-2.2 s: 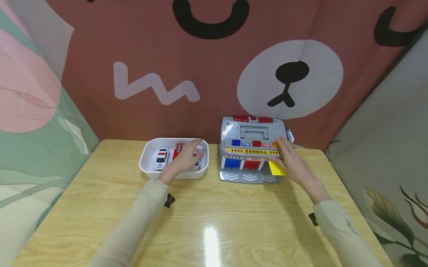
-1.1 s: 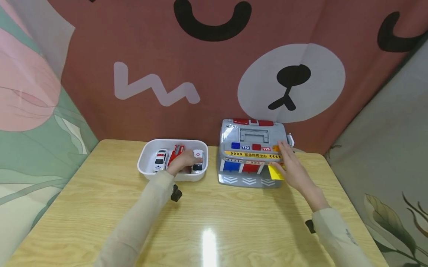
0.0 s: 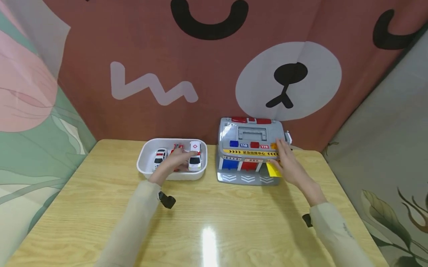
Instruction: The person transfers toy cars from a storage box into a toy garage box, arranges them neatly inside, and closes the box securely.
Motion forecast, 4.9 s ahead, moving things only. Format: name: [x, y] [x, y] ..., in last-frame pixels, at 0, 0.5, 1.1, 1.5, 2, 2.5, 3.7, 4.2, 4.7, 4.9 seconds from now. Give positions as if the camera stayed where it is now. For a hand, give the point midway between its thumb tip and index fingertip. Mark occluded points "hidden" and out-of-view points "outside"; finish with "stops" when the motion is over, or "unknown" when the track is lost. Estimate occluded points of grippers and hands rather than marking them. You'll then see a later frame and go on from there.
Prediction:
white toy ambulance: [195, 156] [195, 156] [199, 168] [206, 174] [223, 180] [235, 182] [260, 184] [267, 182] [270, 182] [271, 181]
left hand: [195, 155] [194, 158] [199, 169] [206, 175] [222, 181] [234, 184] [259, 188] [266, 186] [268, 185] [269, 184]

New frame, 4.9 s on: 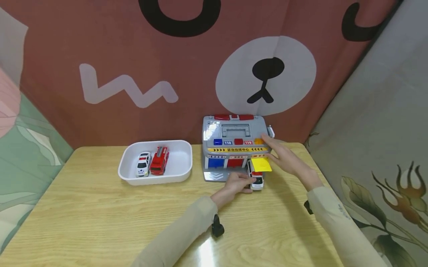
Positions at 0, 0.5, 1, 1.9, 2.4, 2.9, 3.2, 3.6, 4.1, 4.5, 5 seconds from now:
left hand: [255, 179] [256, 178] [255, 177] [252, 164] [252, 162] [244, 165] [237, 165] [225, 161] [218, 150] [221, 144] unknown

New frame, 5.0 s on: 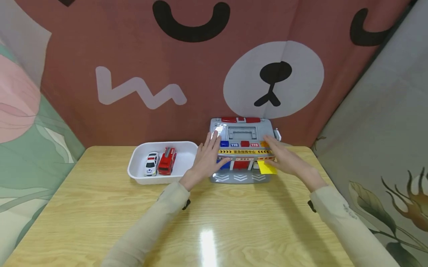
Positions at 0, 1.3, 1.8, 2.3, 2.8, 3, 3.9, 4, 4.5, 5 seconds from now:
yellow toy garage door: [267, 168] [258, 167] [257, 165] [257, 165] [255, 166] hidden hidden hidden hidden hidden
right hand: [266, 149] [257, 151] [257, 150] [257, 150] [256, 152] [251, 153] [243, 148] stops

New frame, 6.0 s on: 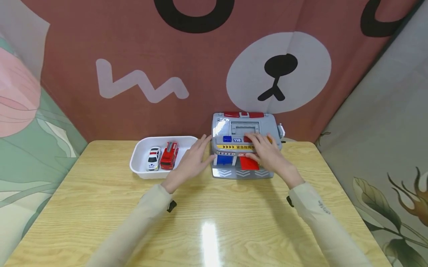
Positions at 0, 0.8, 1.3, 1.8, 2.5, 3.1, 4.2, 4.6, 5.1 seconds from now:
red toy fire truck: [169, 156] [169, 156] [169, 157] [171, 157] [174, 158] [180, 157] [177, 150] [181, 159] [189, 173]
left hand: [215, 146] [178, 145] [167, 155] [170, 159] [175, 162] [178, 158] [177, 153] [180, 163] [191, 178]
right hand: [246, 145] [247, 145] [247, 145] [246, 145] [247, 145] [247, 145] [247, 145] [255, 144] [258, 146]

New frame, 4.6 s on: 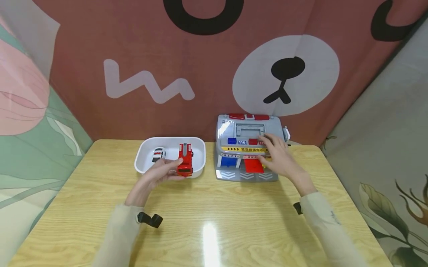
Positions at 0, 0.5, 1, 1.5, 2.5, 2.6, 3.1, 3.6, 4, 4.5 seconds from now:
red toy fire truck: [185, 160] [194, 174] [209, 182] [222, 184] [248, 180] [249, 180] [249, 177] [250, 175] [250, 174] hidden
left hand: [185, 163] [195, 179] [207, 188] [221, 190] [249, 186] [251, 184] [251, 180] [251, 180] [250, 177] [249, 174]

